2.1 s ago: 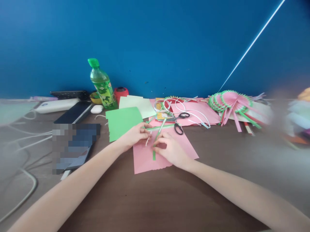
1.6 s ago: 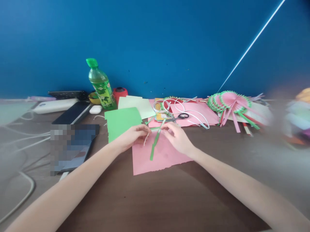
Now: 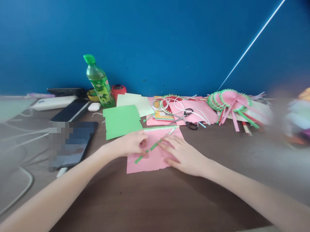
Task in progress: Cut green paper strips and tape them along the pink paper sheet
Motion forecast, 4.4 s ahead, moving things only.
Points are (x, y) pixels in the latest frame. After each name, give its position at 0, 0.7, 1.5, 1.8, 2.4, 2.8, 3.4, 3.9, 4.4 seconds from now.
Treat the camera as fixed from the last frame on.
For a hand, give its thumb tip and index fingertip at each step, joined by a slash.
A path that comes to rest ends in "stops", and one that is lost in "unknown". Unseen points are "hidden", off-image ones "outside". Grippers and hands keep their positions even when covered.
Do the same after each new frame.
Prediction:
short green paper strip: (141, 157) (138, 163) (138, 163) (140, 165) (143, 167) (143, 167) stops
long green paper strip: (161, 140) (163, 156) (169, 159) (169, 159) (171, 161) stops
left hand: (149, 156)/(142, 148) (146, 162)/(142, 149) (145, 162)/(142, 149) (148, 163)/(143, 150) (154, 166)/(148, 152) (152, 166)/(146, 151) (148, 162)/(145, 149) (148, 164)/(145, 150) (148, 165)/(144, 150)
right hand: (165, 159)/(158, 145) (168, 176)/(159, 159) (169, 159)/(169, 150) stops

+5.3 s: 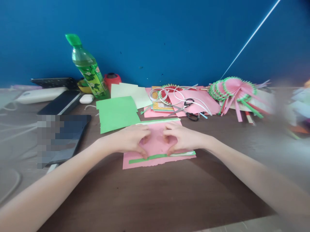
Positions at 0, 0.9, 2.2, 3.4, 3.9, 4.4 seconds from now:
long green paper strip: (170, 155) (154, 158) (169, 156) stops
left hand: (150, 157)/(142, 144) (149, 152)/(143, 144) (154, 157)/(147, 145) (147, 157)/(157, 149) (155, 159)/(158, 149) (149, 156)/(155, 150)
right hand: (166, 155)/(169, 144) (155, 158)/(161, 151) (161, 155)/(160, 152) (162, 155)/(163, 149) (162, 155)/(160, 149) (162, 155)/(160, 149)

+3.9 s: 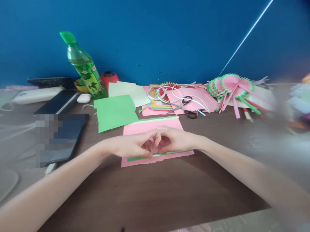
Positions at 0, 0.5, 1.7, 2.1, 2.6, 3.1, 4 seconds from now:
left hand: (151, 157)/(154, 147) (146, 154)/(151, 147) (148, 154)/(152, 149) (150, 153)/(153, 151) (149, 153)/(153, 152) (147, 152)/(153, 150) (144, 153)/(148, 151)

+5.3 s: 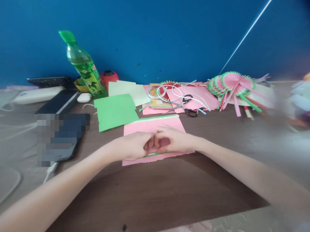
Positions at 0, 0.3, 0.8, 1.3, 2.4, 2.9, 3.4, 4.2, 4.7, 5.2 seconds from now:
black-handled scissors: (181, 106) (181, 106) (181, 106) (181, 106) (181, 106) (181, 106) (181, 106) (181, 105) (179, 108) (185, 98)
bright green paper sheet: (116, 111) (116, 111) (116, 111) (116, 111) (116, 111) (116, 111) (114, 108) (114, 93) (114, 89) (108, 78)
thin white tape strip: (151, 154) (151, 154) (150, 155) (148, 154) (145, 157) (146, 154) stops
left hand: (146, 151)/(150, 150) (145, 151)/(149, 150) (140, 154)/(145, 151) (138, 154)/(141, 151) (144, 152)/(139, 153) (141, 146)/(136, 148) (127, 121)/(127, 113) (100, 95)/(109, 89) (101, 86)/(97, 75) (94, 83)/(92, 70)
right hand: (158, 153)/(160, 150) (158, 152)/(160, 149) (157, 152)/(159, 149) (157, 154)/(159, 149) (157, 153)/(159, 150) (160, 152)/(161, 145) (161, 127)/(163, 129) (189, 109)/(181, 102) (190, 109)/(182, 106) (178, 109)/(178, 100)

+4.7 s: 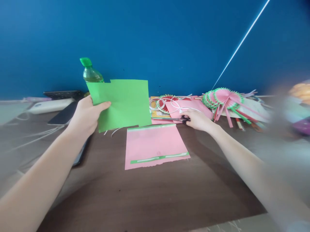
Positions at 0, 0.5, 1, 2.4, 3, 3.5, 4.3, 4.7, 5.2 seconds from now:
black-handled scissors: (177, 119) (180, 112) (164, 120) (165, 119) stops
bright green paper sheet: (123, 104) (119, 96) (127, 95) (129, 97) stops
left hand: (114, 103)/(111, 94) (109, 100)/(108, 91) (116, 103)/(115, 95) stops
right hand: (187, 121)/(180, 118) (175, 121)/(176, 113) (160, 133)/(163, 126) (160, 131)/(163, 126) stops

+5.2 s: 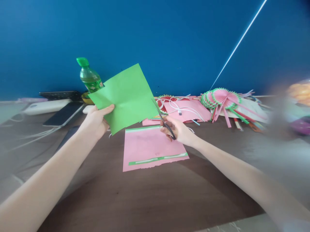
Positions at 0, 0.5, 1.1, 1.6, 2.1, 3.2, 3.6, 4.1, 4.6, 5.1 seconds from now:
black-handled scissors: (162, 118) (161, 119) (162, 122) (164, 123) (162, 121) (163, 120) (163, 119) (163, 119) (163, 119) (167, 123)
bright green paper sheet: (126, 99) (126, 100) (124, 100) (118, 97) (126, 100) (129, 102) (130, 102) (131, 103) (131, 104) (122, 105)
left hand: (116, 107)/(113, 96) (116, 107)/(114, 99) (114, 106)/(112, 98) (108, 103)/(107, 93) (115, 107)/(114, 98) (119, 107)/(116, 97) (120, 108)/(117, 98) (120, 109)/(119, 100) (121, 110)/(120, 102) (114, 108)/(112, 101)
right hand: (159, 131)/(162, 127) (158, 132)/(162, 127) (159, 131)/(161, 129) (165, 132)/(165, 131) (162, 128)/(161, 130) (163, 126)/(161, 128) (161, 126)/(160, 127) (160, 126)/(161, 127) (159, 127)/(161, 126) (167, 131)/(167, 131)

